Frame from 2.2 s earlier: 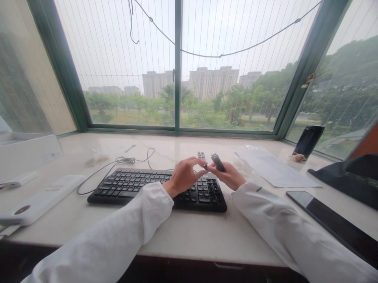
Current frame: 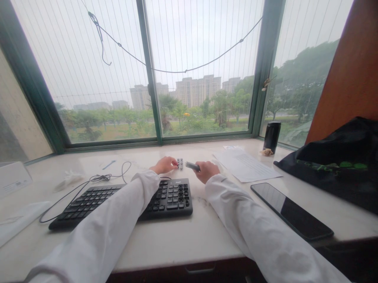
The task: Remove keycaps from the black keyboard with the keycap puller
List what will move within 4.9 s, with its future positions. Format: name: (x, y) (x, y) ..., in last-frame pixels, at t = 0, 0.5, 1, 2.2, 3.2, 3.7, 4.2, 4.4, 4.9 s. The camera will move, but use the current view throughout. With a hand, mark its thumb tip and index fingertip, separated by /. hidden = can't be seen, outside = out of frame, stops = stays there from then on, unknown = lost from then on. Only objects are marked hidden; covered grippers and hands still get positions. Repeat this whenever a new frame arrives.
dark grey keycap puller: (193, 167) (192, 167) (194, 165) (192, 169) (192, 174) (189, 187) (184, 179) stops
black keycap: hidden hidden hidden (189, 204) (189, 204) (184, 196) (180, 190) (175, 182) (174, 180)
left hand: (177, 168)/(178, 167) (177, 167)/(178, 166) (176, 164)/(176, 164) (181, 207)/(183, 207) (182, 209)/(183, 207) (181, 210)/(179, 208) (178, 195)/(179, 192) (173, 186)/(173, 185) (172, 184)/(174, 181)
right hand: (195, 168)/(196, 171) (194, 170)/(196, 171) (192, 166)/(195, 171) (179, 168)/(188, 184) (179, 172)/(186, 187) (171, 190)/(181, 206) unknown

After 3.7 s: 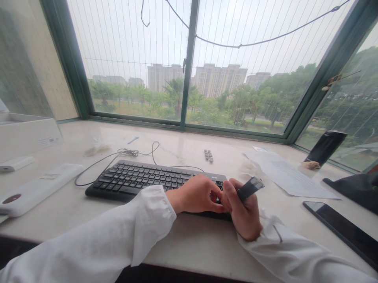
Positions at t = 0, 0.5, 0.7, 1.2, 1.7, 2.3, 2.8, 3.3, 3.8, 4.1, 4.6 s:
dark grey keycap puller: (248, 189) (234, 177) (230, 173) (226, 174) (226, 174) (228, 171) (229, 166) (232, 162) (229, 163) stops
black keycap: (224, 195) (220, 186) (214, 176) (212, 174) (214, 175) (212, 172) (205, 168) (201, 162) (206, 159) stops
left hand: (226, 210)/(220, 206) (223, 193)/(221, 188) (216, 181)/(213, 179) (214, 178)/(215, 175) (213, 179)/(212, 174) (212, 176)/(210, 172) (206, 171)/(203, 168) (202, 163)/(199, 161) (207, 161)/(206, 159) stops

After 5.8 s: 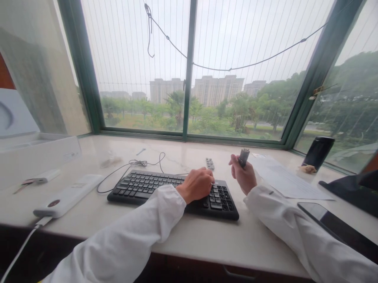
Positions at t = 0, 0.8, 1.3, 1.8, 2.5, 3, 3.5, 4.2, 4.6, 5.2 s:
dark grey keycap puller: (243, 158) (228, 161) (223, 161) (220, 161) (223, 164) (228, 163) (234, 163) (220, 176) stops
black keycap: hidden (215, 187) (215, 187) hidden hidden (216, 186) (217, 185) (211, 177) stops
left hand: (209, 181)/(211, 186) (203, 181)/(214, 185) (200, 181)/(212, 184) (208, 183)/(212, 184) (215, 187)/(214, 186) (216, 188)/(214, 187) (215, 187)/(215, 185) (211, 177)/(209, 180) (210, 174)/(210, 176) (209, 178)/(209, 175)
right hand: (232, 155)/(231, 164) (218, 157)/(217, 167) (214, 159)/(214, 169) (210, 159)/(213, 172) (211, 163)/(218, 175) (215, 161)/(222, 173) (220, 160)/(226, 172) (213, 180)/(211, 175) stops

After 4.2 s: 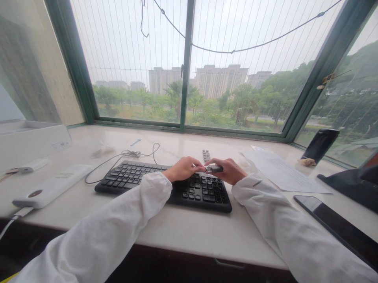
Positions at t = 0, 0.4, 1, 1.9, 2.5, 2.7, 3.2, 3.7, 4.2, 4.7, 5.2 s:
dark grey keycap puller: (215, 168) (215, 167) (215, 166) (214, 164) (214, 166) (214, 166) (214, 166) (214, 167) (216, 155) (238, 145) (229, 156)
black keycap: (206, 169) (205, 167) (206, 167) (194, 148) (199, 150) stops
left hand: (206, 170)/(204, 172) (204, 167)/(205, 169) (204, 171)/(204, 167) (194, 149)/(192, 149) (199, 151)/(197, 150) (199, 151)/(198, 150) (199, 151)/(198, 150) (200, 151)/(198, 150) (200, 150)/(198, 149) (209, 181)/(206, 179) (210, 190)/(209, 183)
right hand: (208, 173)/(206, 168) (208, 171)/(206, 167) (207, 171)/(208, 166) (215, 167)/(218, 169) (216, 168)/(219, 170) (216, 169)/(218, 170) (215, 169)/(217, 171) (215, 169)/(218, 171) (218, 159)/(219, 162) (224, 147)/(234, 156) (216, 154)/(221, 168)

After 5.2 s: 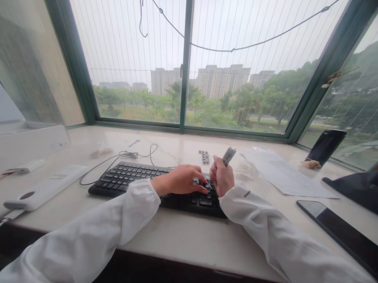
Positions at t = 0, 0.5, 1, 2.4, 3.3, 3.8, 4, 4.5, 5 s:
dark grey keycap puller: (228, 157) (225, 158) (221, 157) (209, 165) (213, 161) (214, 160) (217, 159) (220, 158) (221, 158)
black keycap: (209, 186) (209, 186) (209, 186) hidden (198, 166) (196, 165) (195, 162) (193, 153) (199, 152)
left hand: (207, 193)/(207, 185) (208, 193)/(207, 185) (206, 189)/(208, 185) (204, 185)/(203, 185) (199, 169)/(204, 161) (196, 167)/(198, 164) (193, 164)/(195, 162) (194, 154)/(193, 153) (199, 154)/(198, 152)
right hand: (214, 155)/(219, 170) (211, 154)/(217, 167) (209, 155)/(211, 168) (197, 164)/(203, 179) (205, 162)/(208, 170) (210, 162)/(210, 166) (217, 161)/(218, 165) (221, 160)/(223, 165) (223, 161)/(224, 164)

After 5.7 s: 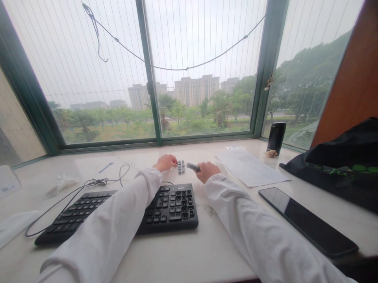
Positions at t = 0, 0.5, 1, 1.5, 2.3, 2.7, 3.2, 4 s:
dark grey keycap puller: (194, 167) (194, 167) (193, 166) (209, 149) (192, 169) (191, 169) (184, 173) (180, 172)
left hand: (177, 165)/(177, 164) (177, 165)/(177, 163) (176, 162)/(175, 161) (180, 196)/(179, 193) (178, 212)/(180, 203) (178, 211)/(180, 203) (178, 210)/(179, 204) (176, 204)/(179, 203)
right hand: (195, 169)/(199, 171) (195, 169)/(198, 171) (194, 168)/(198, 171) (197, 153)/(204, 161) (177, 170)/(187, 183) (177, 170)/(186, 183) (172, 174)/(179, 189) (169, 177)/(176, 190)

